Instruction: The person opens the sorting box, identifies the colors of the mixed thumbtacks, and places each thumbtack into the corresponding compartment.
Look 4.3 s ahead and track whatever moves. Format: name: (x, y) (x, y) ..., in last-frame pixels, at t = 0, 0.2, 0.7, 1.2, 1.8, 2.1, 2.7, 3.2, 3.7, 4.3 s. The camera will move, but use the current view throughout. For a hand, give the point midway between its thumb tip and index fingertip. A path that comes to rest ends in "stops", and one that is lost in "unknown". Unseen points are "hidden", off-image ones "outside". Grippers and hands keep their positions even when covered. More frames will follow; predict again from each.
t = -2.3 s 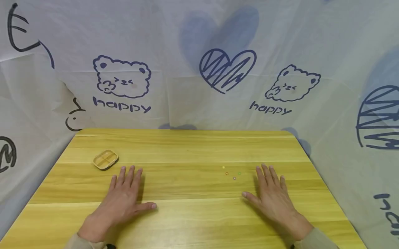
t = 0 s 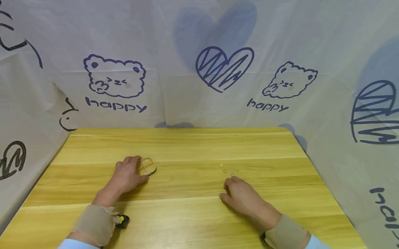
yellow sorting box with clear lid: (146, 167) (159, 170) (178, 176) (195, 184) stops
left hand: (145, 164) (157, 168) (176, 173) (192, 178) (192, 183) stops
right hand: (220, 188) (216, 188) (207, 185) (197, 179) (196, 181) (195, 182) (195, 182) (195, 183) (197, 182) (201, 180)

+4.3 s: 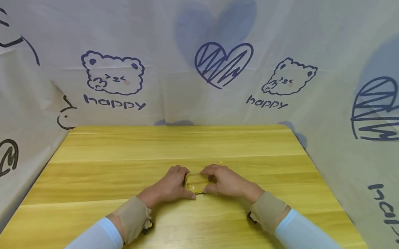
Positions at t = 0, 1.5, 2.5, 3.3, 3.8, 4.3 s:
right hand: (201, 178) (231, 152) (219, 160) (218, 155) (219, 156) (218, 159)

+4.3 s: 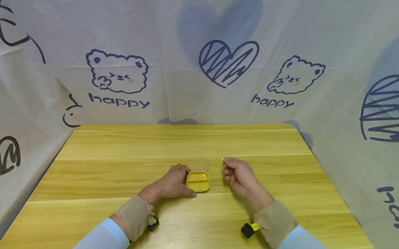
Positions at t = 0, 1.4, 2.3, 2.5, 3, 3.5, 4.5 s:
yellow thumbtack: (223, 159) (221, 165) hidden hidden hidden (194, 178) (194, 178)
right hand: (221, 159) (220, 164) (196, 173) (195, 173) (195, 174) (196, 174) (243, 159)

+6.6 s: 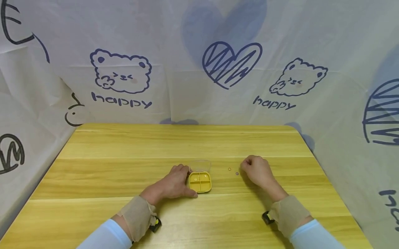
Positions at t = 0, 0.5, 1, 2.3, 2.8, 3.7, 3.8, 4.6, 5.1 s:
green thumbtack: hidden (229, 167) (225, 167) (214, 172) (211, 175) (204, 179) stops
right hand: (240, 163) (227, 164) (224, 166) (212, 171) (206, 174) (227, 165) (232, 164) (236, 170) (236, 171)

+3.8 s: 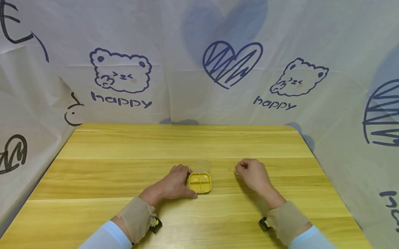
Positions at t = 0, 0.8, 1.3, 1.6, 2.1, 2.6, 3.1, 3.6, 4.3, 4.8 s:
purple thumbtack: (237, 174) hidden hidden hidden (231, 165) (233, 162) (232, 160) (229, 160) (227, 163) (216, 164)
right hand: (232, 165) (236, 171) (236, 171) (237, 171) (230, 162) (231, 161) (231, 160) (227, 160) (224, 162) (216, 163)

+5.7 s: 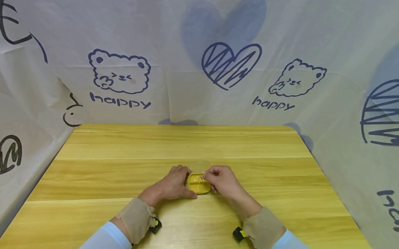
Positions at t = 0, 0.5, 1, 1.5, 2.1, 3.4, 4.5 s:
purple thumbtack: (203, 177) hidden hidden hidden (196, 186) stops
right hand: (202, 175) (198, 180) (197, 182) (197, 183) (200, 181) (229, 164) (229, 167)

